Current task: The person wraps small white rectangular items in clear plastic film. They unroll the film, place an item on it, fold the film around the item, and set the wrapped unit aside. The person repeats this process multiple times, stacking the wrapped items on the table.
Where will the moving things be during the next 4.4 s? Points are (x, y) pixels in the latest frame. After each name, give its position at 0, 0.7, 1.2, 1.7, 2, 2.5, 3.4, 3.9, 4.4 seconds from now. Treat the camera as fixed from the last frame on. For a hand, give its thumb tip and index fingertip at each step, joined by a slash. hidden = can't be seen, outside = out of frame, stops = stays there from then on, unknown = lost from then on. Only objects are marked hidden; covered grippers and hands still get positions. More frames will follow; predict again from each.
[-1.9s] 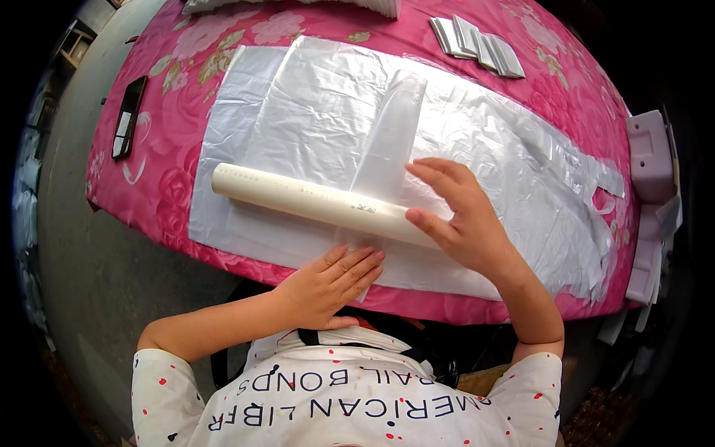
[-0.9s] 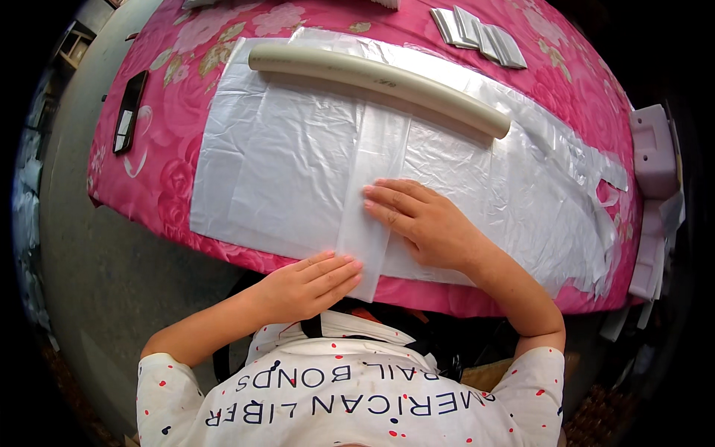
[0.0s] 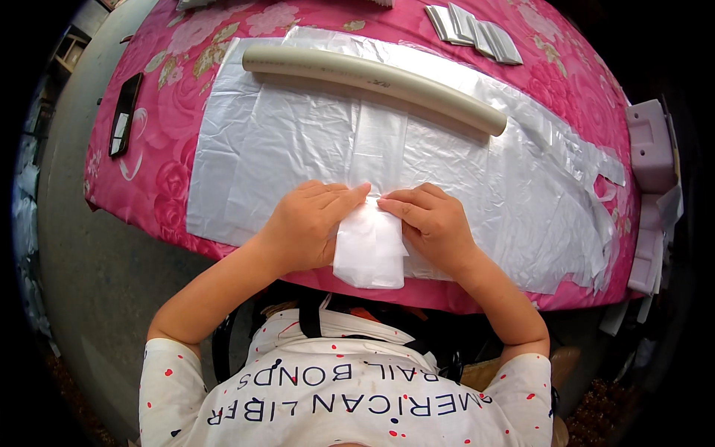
translucent white plastic bag: (372, 201) (382, 141) (384, 147) (379, 210) (381, 209) (380, 172) (380, 170) (440, 91) (483, 35)
left hand: (352, 225)/(366, 188) (387, 237)/(378, 169) (357, 203)/(364, 189) (352, 256)/(370, 234) (348, 234)/(366, 207) (362, 180)/(344, 125) (349, 262)/(350, 201) (293, 303)/(294, 296) (296, 250)/(297, 222)
right hand: (398, 216)/(386, 202) (392, 186)/(405, 174) (407, 182)/(389, 152) (399, 231)/(387, 217) (400, 224)/(393, 210) (394, 177)/(403, 194) (371, 178)/(375, 132) (283, 307)/(264, 267) (499, 42)/(495, 46)

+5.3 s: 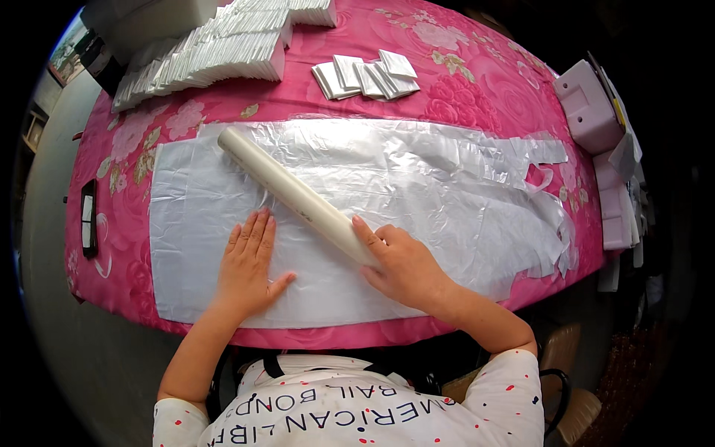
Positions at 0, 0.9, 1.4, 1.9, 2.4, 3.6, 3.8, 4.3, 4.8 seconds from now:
cream plastic pipe: (309, 207) (354, 248) (386, 251) (381, 248) (363, 241) (355, 241) (355, 241) (380, 263) (385, 266)
translucent white plastic bag: (374, 207) (374, 207) (333, 218) (338, 223) (336, 229) (394, 245) (392, 252) (392, 252) (381, 253)
left hand: (292, 275)/(270, 219) (246, 245)/(231, 197) (189, 158)/(171, 150) (162, 163)/(160, 166) (167, 176)/(152, 157) (233, 220)/(218, 176) (318, 277)/(322, 220) (395, 347)/(405, 300) (401, 344)/(410, 298)
right hand: (368, 269)/(357, 218) (367, 329)/(382, 264) (391, 328)/(411, 267) (384, 328)/(403, 267) (367, 324)/(384, 263) (511, 241)/(522, 222) (442, 265)/(450, 233) (525, 236)/(530, 224) (506, 255)/(514, 253)

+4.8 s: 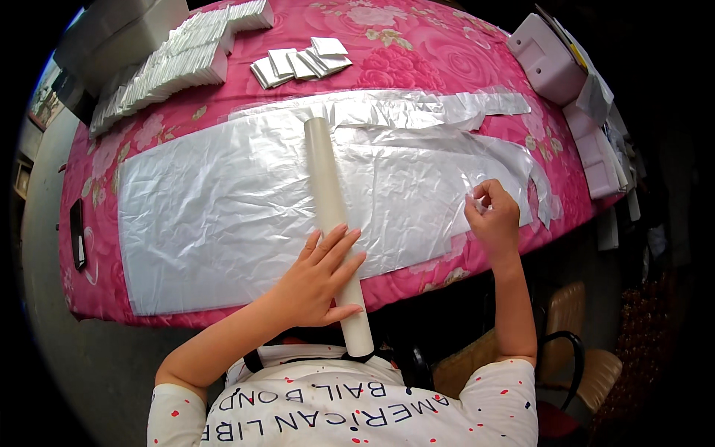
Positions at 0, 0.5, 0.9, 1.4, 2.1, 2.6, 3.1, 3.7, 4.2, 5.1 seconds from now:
cream plastic pipe: (334, 229) (332, 233) (331, 233) (331, 226) (328, 225) (328, 225) (328, 225) (329, 227) (333, 229) (188, 251)
translucent white plastic bag: (318, 210) (290, 220) (240, 219) (240, 215) (246, 212) (245, 208) (236, 204) (219, 216) (227, 218) (181, 232)
left hand: (363, 308)/(364, 258) (221, 248)/(225, 250) (155, 236)/(154, 219) (313, 230)/(308, 188) (310, 232)/(303, 192) (314, 233)/(307, 192) (325, 231)/(310, 191) (276, 168)/(281, 146) (267, 125)/(287, 129) (151, 316)/(152, 303)
right hand: (468, 204)/(477, 200) (352, 315)/(363, 286) (343, 332)/(356, 321) (342, 323)/(365, 319) (351, 94)/(344, 99) (504, 70)/(493, 61) (139, 209)/(142, 191) (284, 218)/(272, 183) (342, 248)/(330, 208) (195, 263)/(177, 236)

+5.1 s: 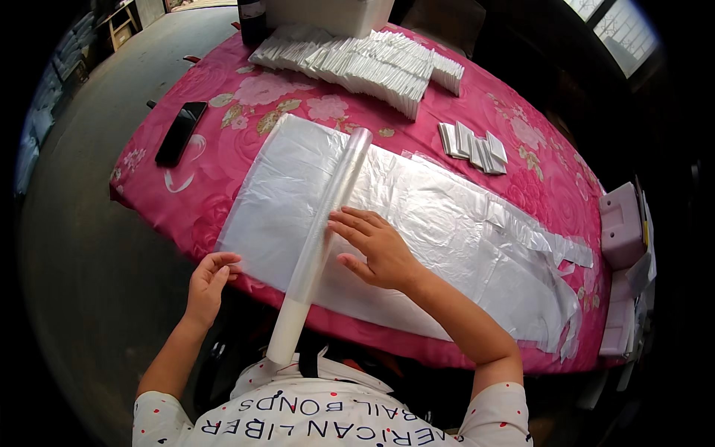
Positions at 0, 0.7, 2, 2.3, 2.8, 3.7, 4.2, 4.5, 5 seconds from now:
cream plastic pipe: (317, 240) (247, 221) (313, 256) (311, 303) (316, 300) (314, 358) (384, 276) (384, 276) (391, 280)
translucent white plastic bag: (313, 218) (257, 191) (330, 233) (333, 281) (342, 281) (428, 254) (401, 246) (404, 244) (388, 250)
left hand: (225, 267)/(233, 255) (243, 319)/(240, 283) (282, 300)/(301, 312) (279, 341)/(294, 347) (285, 349)/(289, 343) (243, 373)/(258, 348) (356, 316)/(381, 297) (339, 358)/(364, 307) (361, 370)/(373, 322)
right hand: (333, 260)/(327, 226) (241, 184)/(271, 156) (310, 239)/(317, 233) (432, 202)/(429, 195) (399, 223)/(393, 227) (497, 215)/(494, 218) (449, 202)/(446, 207) (448, 199)/(444, 199) (409, 298)/(411, 267)

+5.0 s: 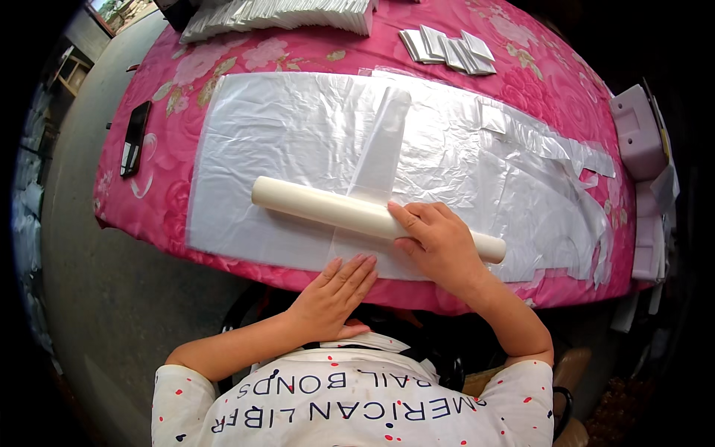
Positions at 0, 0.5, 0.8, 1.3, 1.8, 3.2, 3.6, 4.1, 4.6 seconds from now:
cream plastic pipe: (380, 220) (413, 215) (378, 187) (377, 111) stops
translucent white plastic bag: (373, 184) (376, 189) (369, 208) (365, 217) (365, 221) (374, 173) (375, 225) (372, 195) (376, 192)
left hand: (370, 329)/(372, 272) (354, 308)/(374, 268) (360, 301)/(379, 275) (346, 302)/(367, 281) (347, 255)/(364, 226) (353, 221)/(361, 210) (356, 272)/(367, 252) (356, 221)/(345, 183) (361, 215)/(334, 170)
right hand: (406, 238)/(399, 201) (442, 239)/(437, 205) (401, 199)/(386, 169) (403, 203)/(367, 182) (386, 246)/(375, 228) (395, 205)/(382, 173) (395, 241)/(384, 230) (395, 207)/(394, 214) (396, 197)/(400, 214)

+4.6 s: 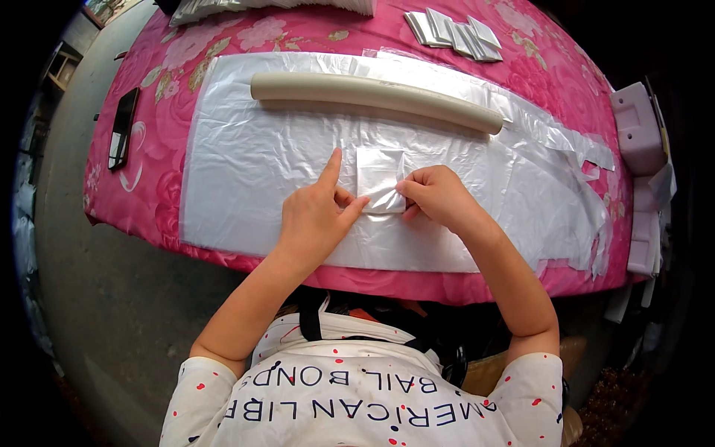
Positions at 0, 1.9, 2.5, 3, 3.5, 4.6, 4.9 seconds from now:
cream plastic pipe: (380, 95) (380, 95) (380, 95) (401, 182) (461, 203) stops
translucent white plastic bag: (381, 181) (387, 167) (492, 41) (504, 49) stops
translucent white plastic bag: (413, 165) (413, 165) (413, 165) (413, 165) (432, 184) (426, 180) (424, 179)
left hand: (364, 205)/(334, 156) (316, 283)/(311, 253) (332, 293)/(332, 261) (407, 247)/(417, 182) (461, 274)/(475, 221) (411, 185)/(413, 188) (353, 181)/(355, 181)
right hand: (400, 185)/(404, 203) (415, 164)/(417, 161) (459, 60)/(467, 46) (436, 252)/(436, 214) (569, 220)/(573, 209) (579, 238)/(587, 232) (599, 256)/(604, 251)

